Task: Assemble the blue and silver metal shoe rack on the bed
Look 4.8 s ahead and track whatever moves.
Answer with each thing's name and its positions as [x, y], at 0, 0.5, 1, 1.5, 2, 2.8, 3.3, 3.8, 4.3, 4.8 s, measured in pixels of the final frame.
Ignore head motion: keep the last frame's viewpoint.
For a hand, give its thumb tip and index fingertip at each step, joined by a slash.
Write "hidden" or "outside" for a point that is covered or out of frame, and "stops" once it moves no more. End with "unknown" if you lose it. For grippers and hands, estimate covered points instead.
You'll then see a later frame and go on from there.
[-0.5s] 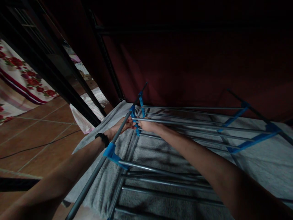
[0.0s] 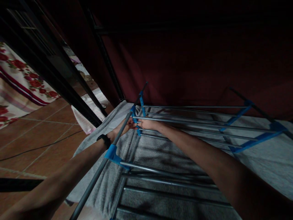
left hand: [140, 126]/[136, 125] [135, 128]/[135, 120] [122, 124]/[122, 119] [139, 107]/[138, 108] [136, 109]/[137, 109] [136, 108]/[138, 108] [137, 108]/[138, 109] [137, 108]/[138, 109] [135, 106]/[136, 108] [142, 93]/[141, 96]
right hand: [137, 124]/[135, 125] [146, 133]/[142, 122] [185, 132]/[176, 122] [161, 125]/[159, 124] [162, 122]/[159, 122] [134, 116]/[134, 116] [134, 116]/[135, 116] [134, 116]/[135, 116] [135, 111]/[136, 113] [153, 109]/[150, 106]

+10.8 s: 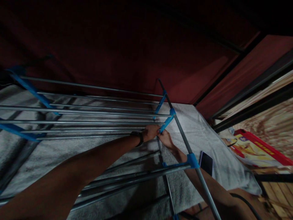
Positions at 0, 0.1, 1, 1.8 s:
blue and silver metal shoe rack: [103, 144] [103, 144] [104, 144] [109, 145]
left hand: [158, 132]/[159, 133] [158, 131]/[159, 133] [143, 137]/[147, 136] unknown

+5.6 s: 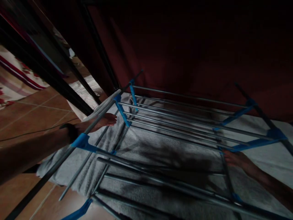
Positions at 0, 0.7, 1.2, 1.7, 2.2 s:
left hand: [121, 122]/[119, 120] [130, 130]/[126, 127] [129, 129]/[128, 127] [130, 129]/[132, 126] [132, 129]/[131, 127]

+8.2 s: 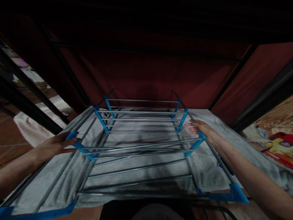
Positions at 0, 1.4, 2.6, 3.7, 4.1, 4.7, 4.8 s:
blue and silver metal shoe rack: [142, 136] [141, 137] [138, 138] [137, 139] [130, 141] [138, 139] [139, 139]
left hand: [79, 139]/[78, 134] [111, 171]/[116, 163] [83, 145]/[84, 147] [90, 149]/[92, 147] [38, 164]/[33, 156] [72, 142]/[74, 134] [73, 142]/[75, 134]
right hand: [190, 124]/[190, 122] [190, 177]/[184, 166] [147, 146]/[139, 143] [87, 149]/[80, 144] [80, 151]/[75, 150] [71, 147]/[75, 145] [72, 147]/[75, 146]

